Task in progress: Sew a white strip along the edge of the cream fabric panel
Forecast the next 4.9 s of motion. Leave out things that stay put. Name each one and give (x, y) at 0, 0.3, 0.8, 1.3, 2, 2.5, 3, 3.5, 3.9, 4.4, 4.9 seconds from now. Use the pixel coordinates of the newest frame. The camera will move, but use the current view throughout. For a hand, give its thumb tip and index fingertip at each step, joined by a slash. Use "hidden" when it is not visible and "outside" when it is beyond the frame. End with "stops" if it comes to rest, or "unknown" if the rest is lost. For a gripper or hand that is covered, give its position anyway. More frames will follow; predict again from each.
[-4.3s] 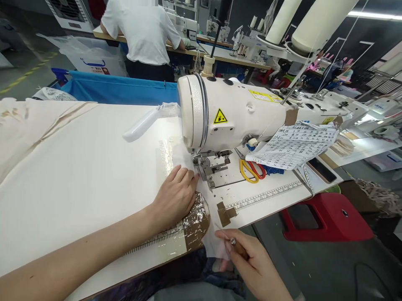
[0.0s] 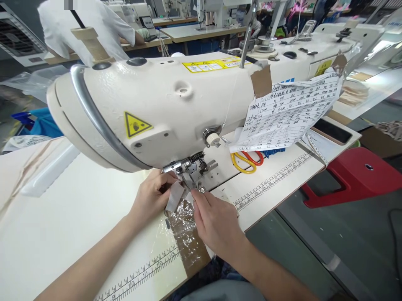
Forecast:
wooden-handled awl: (190, 191) (198, 205) (244, 270) (242, 264) (230, 251) (220, 240) (209, 222) (200, 209) (190, 216) (197, 216) (191, 191)
sheer cream fabric panel: (176, 196) (180, 202) (207, 226) (208, 227) (208, 244) (201, 246) (197, 243) (190, 234) (181, 229) (179, 217) (177, 205)
left hand: (178, 182)/(176, 186) (176, 189)/(182, 189) (174, 198)/(185, 186) (170, 202)/(185, 185) (172, 195)/(183, 181) (170, 192)/(182, 182) (171, 193)/(181, 183) (174, 197)/(182, 188) (174, 193)/(181, 181) (172, 179)/(175, 182) (173, 180)/(175, 181)
right hand: (198, 203)/(191, 191) (206, 215)/(198, 205) (240, 272)/(229, 272) (233, 264)/(228, 268) (220, 258)/(212, 254) (214, 244)/(204, 237) (207, 226)/(196, 219) (201, 214)/(191, 207) (195, 222)/(182, 215) (193, 223)/(189, 208) (198, 202)/(191, 191)

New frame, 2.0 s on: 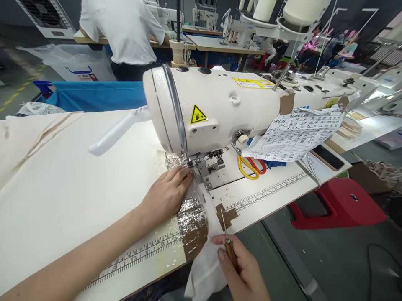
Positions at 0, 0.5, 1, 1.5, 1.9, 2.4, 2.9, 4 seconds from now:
wooden-handled awl: (229, 243) (223, 230) (215, 213) (208, 201) (201, 204) (208, 204) (200, 184) (197, 181)
sheer cream fabric panel: (209, 234) (205, 233) (202, 229) (196, 222) (189, 215) (189, 204) (186, 194) (187, 193)
left hand: (182, 185)/(193, 175) (182, 182)/(192, 175) (182, 182)/(192, 175) (185, 186)/(192, 180) (185, 183)/(192, 174) (185, 170)/(186, 174) (186, 171)/(187, 173) (189, 170)/(184, 174)
right hand: (221, 247)/(210, 245) (218, 233)/(208, 226) (213, 216)/(203, 209) (209, 205)/(200, 198) (204, 210)/(193, 202) (204, 209)/(200, 197) (206, 195)/(199, 185) (205, 194)/(198, 183)

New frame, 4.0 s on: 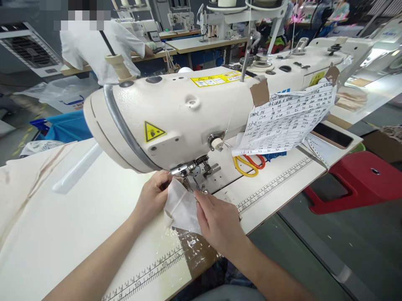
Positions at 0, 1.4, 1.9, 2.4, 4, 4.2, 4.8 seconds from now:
wooden-handled awl: (192, 191) hidden hidden hidden hidden hidden (197, 212)
sheer cream fabric panel: (182, 206) (184, 193) (190, 205) (198, 219) (198, 226) (198, 224) (185, 220)

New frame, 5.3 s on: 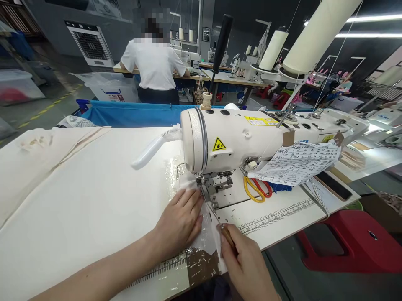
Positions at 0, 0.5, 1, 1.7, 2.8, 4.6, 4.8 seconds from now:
wooden-handled awl: (224, 230) (238, 224) (239, 225) (233, 223) hidden outside outside
sheer cream fabric panel: (206, 226) (188, 185) (186, 183) (184, 180) (183, 170) hidden hidden
white elastic strip: (220, 255) (220, 255) (220, 255) (220, 255) (204, 200) (220, 254) (220, 254)
left hand: (202, 214)/(205, 198) (202, 217)/(205, 200) (202, 219)/(206, 201) (202, 215)/(205, 197) (194, 199)/(199, 188) unknown
right hand: (223, 235)/(216, 238) (232, 225)/(226, 227) (232, 226)/(225, 225) (234, 231)/(231, 215) (203, 220)/(196, 205) outside outside

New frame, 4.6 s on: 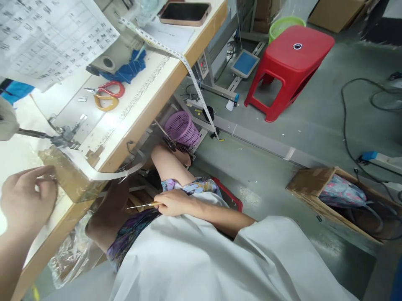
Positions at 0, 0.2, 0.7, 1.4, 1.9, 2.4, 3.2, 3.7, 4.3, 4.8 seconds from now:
wooden-handled awl: (148, 205) (148, 206) (142, 195) (99, 197) (96, 249) outside outside (38, 238) outside outside
white elastic strip: (94, 174) (94, 174) (94, 174) (135, 200) (99, 220) (79, 180) (115, 174) (84, 229) (15, 186) (15, 186)
right hand: (156, 206)/(156, 207) (159, 206)/(157, 208) (143, 194)/(140, 198) (98, 207)/(98, 206) (82, 260)/(100, 250) outside outside (36, 245)/(45, 242) outside outside

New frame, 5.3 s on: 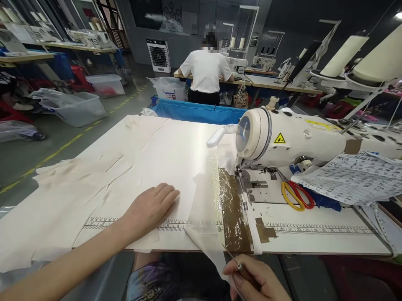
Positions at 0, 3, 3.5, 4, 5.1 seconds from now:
wooden-handled awl: hidden hidden hidden (279, 255) (263, 245)
sheer cream fabric panel: (206, 213) (241, 217) (244, 211) (248, 209) (242, 224)
left hand: (175, 201)/(176, 201) (240, 199)/(241, 188) (239, 200)/(242, 188) (240, 200)/(242, 187) (234, 192)/(237, 183)

